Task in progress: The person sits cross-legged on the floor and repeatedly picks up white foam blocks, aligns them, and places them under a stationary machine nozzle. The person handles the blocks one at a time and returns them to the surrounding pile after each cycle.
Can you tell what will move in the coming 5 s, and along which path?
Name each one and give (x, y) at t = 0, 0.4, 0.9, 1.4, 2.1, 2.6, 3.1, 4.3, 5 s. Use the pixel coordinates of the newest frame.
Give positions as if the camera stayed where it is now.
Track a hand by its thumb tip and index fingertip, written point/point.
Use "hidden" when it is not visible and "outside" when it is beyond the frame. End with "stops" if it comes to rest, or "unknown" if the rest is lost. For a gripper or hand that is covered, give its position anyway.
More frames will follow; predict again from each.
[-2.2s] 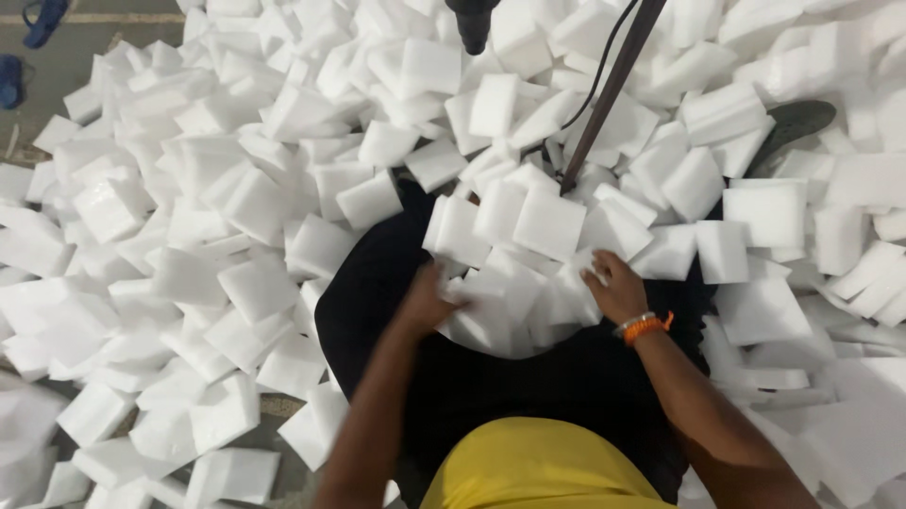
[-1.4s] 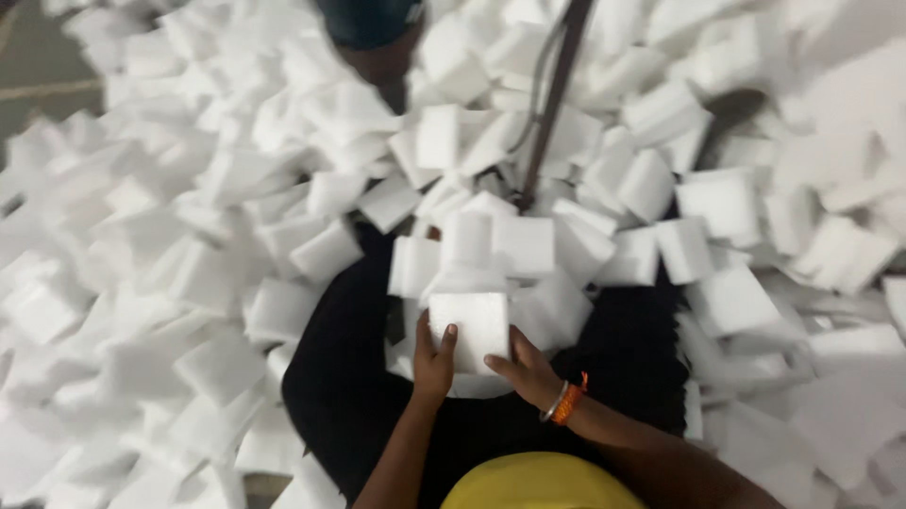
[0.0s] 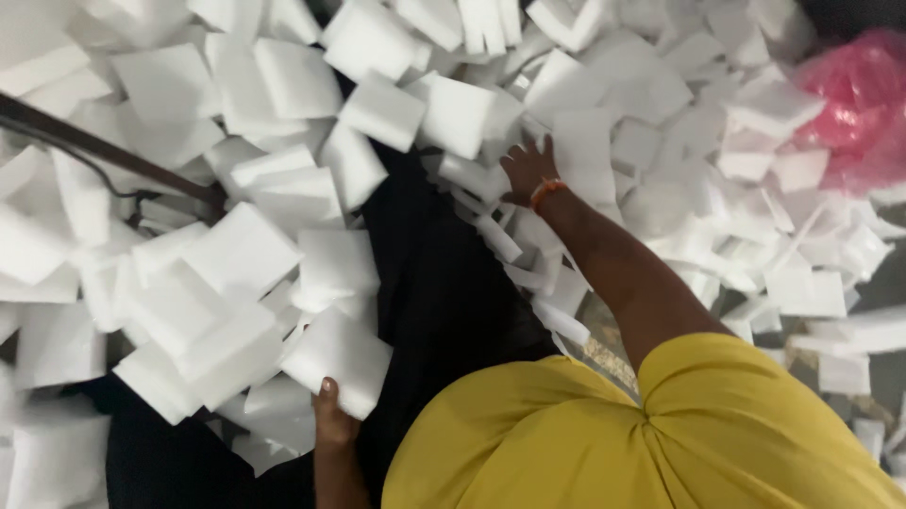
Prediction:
white foam block: (337, 362) (333, 391) (265, 481) outside outside outside (150, 505) (278, 391) (327, 353)
L-shaped white foam piece: (467, 120) (458, 132) (276, 347) (131, 373) outside outside (205, 400) (289, 289) (337, 280)
white foam block: hidden hidden hidden (307, 411) (307, 411) (307, 411) (307, 411) (307, 411) (345, 384)
left hand: (326, 382)/(330, 350) (339, 405)/(320, 366) (146, 508)/(193, 401) (42, 507)/outside outside outside outside/(186, 456) unknown
right hand: (502, 199)/(501, 158) (475, 174)/(474, 145) (307, 383)/(286, 406) (189, 384)/(176, 299) outside outside (202, 466)/(126, 390) (295, 359)/(279, 313) (337, 324)/(328, 287)

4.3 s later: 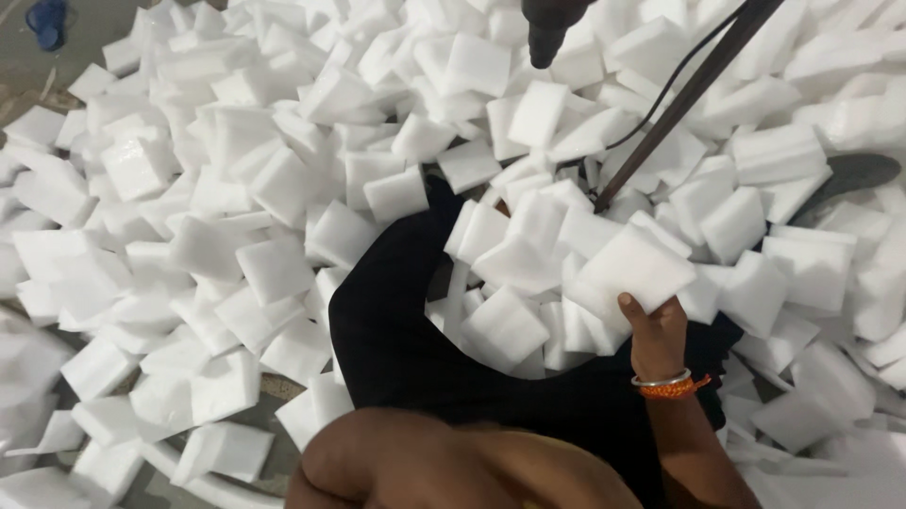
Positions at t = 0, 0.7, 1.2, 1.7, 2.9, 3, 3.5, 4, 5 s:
white foam block: (602, 294) (619, 316) (590, 275) (541, 268) (541, 185) (547, 152) (555, 106) (538, 179) (567, 256)
L-shaped white foam piece: (640, 269) (649, 299) (617, 268) (563, 254) (553, 171) (557, 136) (570, 86) (551, 168) (578, 246)
white foam block: (505, 328) (539, 343) (465, 220) (490, 259) (494, 180) (496, 149) (499, 106) (493, 181) (512, 251)
left hand: outside/(539, 493) (527, 361)/(507, 312) (471, 247)/(434, 214) (495, 278)/(483, 212) (488, 159)/(499, 154) (486, 130)/(501, 124) (484, 62)/(496, 46) (486, 156)/(491, 135) (548, 272)/(511, 214)
right hand: (621, 295)/(634, 271) (641, 314)/(653, 295) (613, 287)/(633, 257) (574, 268)/(605, 216) (577, 167)/(573, 146) (579, 135)/(575, 115) (584, 70)/(595, 44) (562, 167)/(568, 143) (589, 267)/(618, 210)

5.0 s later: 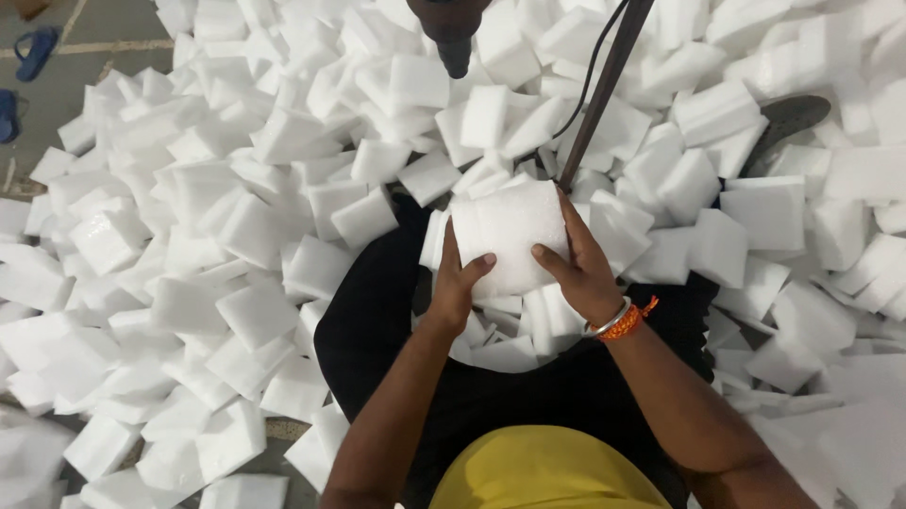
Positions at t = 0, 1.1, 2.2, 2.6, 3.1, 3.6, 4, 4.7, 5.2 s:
white foam block: (515, 243) (493, 135) (518, 204) (543, 258) (493, 188) (482, 123) (482, 152) (476, 123) (474, 138)
L-shaped white foam piece: (524, 232) (499, 129) (525, 198) (553, 247) (500, 153) (490, 79) (488, 118) (497, 110) (486, 123)
white foam block: (467, 249) (442, 144) (474, 218) (506, 267) (454, 193) (438, 128) (440, 142) (439, 120) (434, 144)
left hand: (496, 262)/(459, 213) (432, 138)/(434, 122) (464, 207)/(456, 183) (524, 329)/(481, 239) (472, 205)/(441, 168) (445, 134)/(431, 105) (467, 180)/(425, 112) (417, 87)/(427, 102) (425, 126)/(414, 130)
right hand: (536, 250)/(555, 192) (500, 137)/(512, 97) (531, 209)/(533, 164) (591, 235)/(568, 229) (514, 141)/(526, 115) (498, 62)/(511, 50) (500, 93)/(521, 94) (504, 103)/(524, 89) (495, 138)/(515, 109)

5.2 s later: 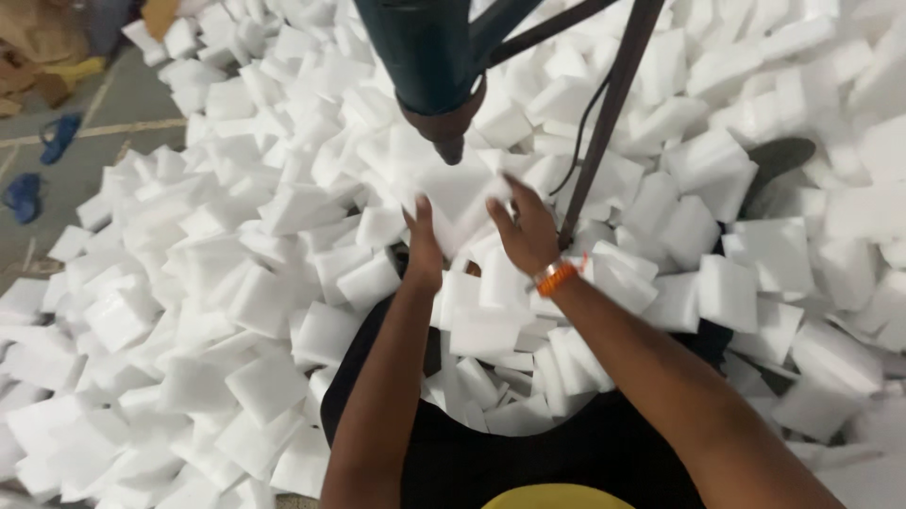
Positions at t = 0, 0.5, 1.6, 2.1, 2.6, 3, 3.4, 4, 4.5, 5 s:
white foam block: (467, 205) (328, 404) hidden hidden hidden hidden hidden hidden hidden hidden
L-shaped white foam piece: (478, 191) (354, 386) hidden hidden hidden hidden hidden hidden hidden hidden
white foam block: (429, 212) (284, 421) hidden hidden hidden hidden hidden hidden hidden hidden
white foam block: hidden hidden (482, 350) (509, 405) (507, 424) (513, 436) (552, 415) (558, 401) (559, 414) (547, 409)
L-shaped white foam piece: hidden hidden (890, 380) (890, 380) (890, 380) (890, 380) (843, 385) (781, 341) (565, 396) (544, 450)
left hand: (420, 198)/(410, 195) (289, 443)/(297, 422) (499, 371)/(476, 345) (554, 436)/(500, 379) (567, 442)/(528, 383) (565, 448)/(538, 384) (582, 473)/(551, 389) (583, 455)/(549, 385) (554, 417)/(530, 376) (496, 395)/(511, 370)
right hand: (488, 206)/(506, 176) (498, 388)/(497, 350) (574, 417)/(574, 397) (554, 449)/(569, 398) (697, 377)/(696, 370) (791, 395)/(786, 376) (811, 447)/(814, 438) (775, 356)/(811, 356) (583, 403)/(584, 375) (562, 451)/(561, 416)

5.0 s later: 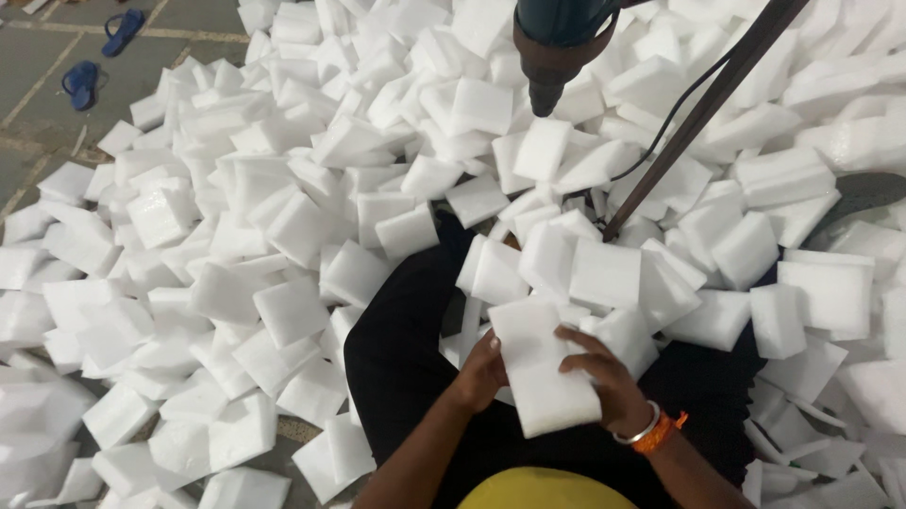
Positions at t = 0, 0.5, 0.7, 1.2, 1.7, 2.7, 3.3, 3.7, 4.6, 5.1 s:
L-shaped white foam piece: (545, 365) (584, 368) (566, 335) (570, 266) (547, 204) (525, 148) (551, 269) (571, 319) (576, 397) (718, 320)
white foam block: hidden (508, 329) (498, 322) (501, 280) (471, 220) (470, 159) (486, 284) (498, 328) (519, 368) (684, 344)
left hand: (503, 338)/(521, 324) (539, 345)/(531, 338) (527, 328)/(518, 321) (476, 321)/(485, 265) (448, 225)/(484, 219) (461, 167)/(476, 157) (467, 281)/(491, 262) (482, 311)/(498, 282) (502, 332)/(526, 341) (532, 406)/(512, 360)
right hand: (558, 403)/(563, 369) (588, 362)/(587, 319) (599, 344)/(599, 316) (578, 285)/(604, 249) (573, 219)/(581, 197) (532, 160)/(558, 130) (548, 279)/(571, 243) (557, 336)/(582, 292) (568, 410)/(571, 357) (694, 341)/(723, 326)

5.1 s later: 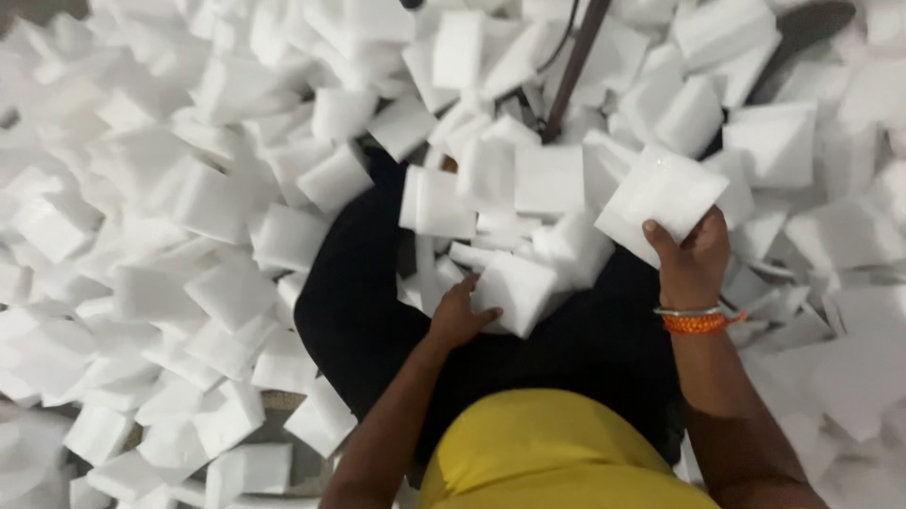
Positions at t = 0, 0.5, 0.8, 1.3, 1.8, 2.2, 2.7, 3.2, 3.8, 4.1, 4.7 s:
white foam block: (514, 293) (537, 275) (479, 248) (476, 252) (459, 223) (471, 243) (474, 249) (462, 222) (444, 171) (425, 75) (427, 88)
L-shaped white foam piece: (661, 202) (594, 228) (571, 233) (536, 238) (542, 218) (527, 222) (526, 224) (520, 210) (498, 148) (488, 43) (486, 61)
white foam block: (637, 226) (572, 250) (554, 255) (517, 256) (527, 243) (512, 239) (513, 240) (507, 226) (491, 167) (481, 66) (476, 83)
left hand: (501, 314)/(475, 274) (532, 292)/(499, 275) (482, 263)/(461, 245) (453, 248)/(453, 210) (462, 235)/(424, 214) (471, 241)/(456, 200) (486, 255)/(473, 216) (480, 225)/(451, 180) (425, 150)/(444, 143) (390, 42)/(410, 37) (401, 59)/(398, 26)
right hand: (647, 221)/(676, 199) (584, 243)/(611, 214) (570, 245)/(612, 193) (551, 240)/(572, 195) (559, 225)/(585, 180) (549, 227)/(570, 191) (546, 227)/(563, 186) (545, 215)/(558, 171) (528, 140)/(520, 116) (517, 25)/outside (503, 59)/(510, 17)

